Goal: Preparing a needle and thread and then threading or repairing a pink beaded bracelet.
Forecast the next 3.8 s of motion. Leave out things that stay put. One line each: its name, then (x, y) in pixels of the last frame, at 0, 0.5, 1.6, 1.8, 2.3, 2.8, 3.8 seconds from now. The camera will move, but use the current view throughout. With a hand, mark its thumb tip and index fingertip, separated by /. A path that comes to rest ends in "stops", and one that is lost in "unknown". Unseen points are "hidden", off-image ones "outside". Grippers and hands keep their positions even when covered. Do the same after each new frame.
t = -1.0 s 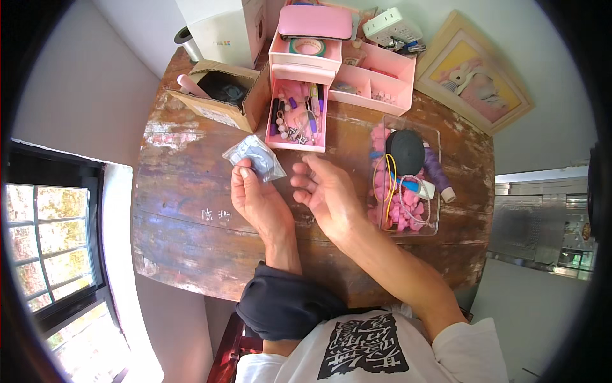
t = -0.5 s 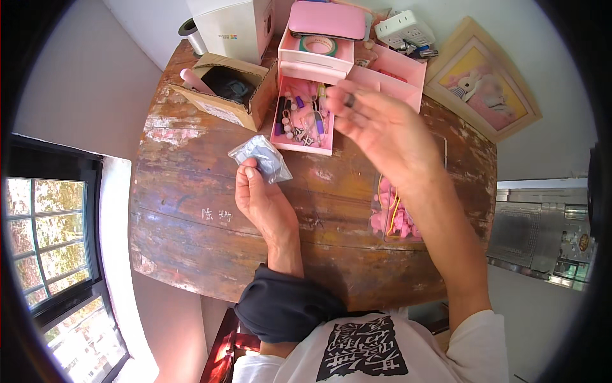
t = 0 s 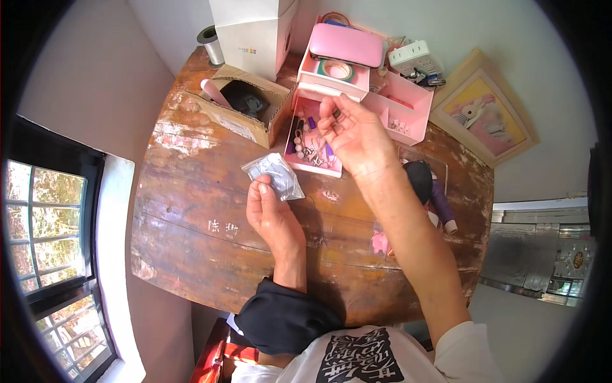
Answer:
pink drawer with green buttons: (323, 94) (322, 94) (317, 134) stops
black round roll: hidden hidden (335, 104) (335, 104) (335, 104) (328, 101) (307, 124)
right hand: (340, 97)/(334, 98) (339, 96)/(336, 101) (332, 181)/(321, 188) (334, 179)/(321, 185) (337, 183)/(322, 190) (348, 122)/(346, 109) (340, 129)/(330, 130)

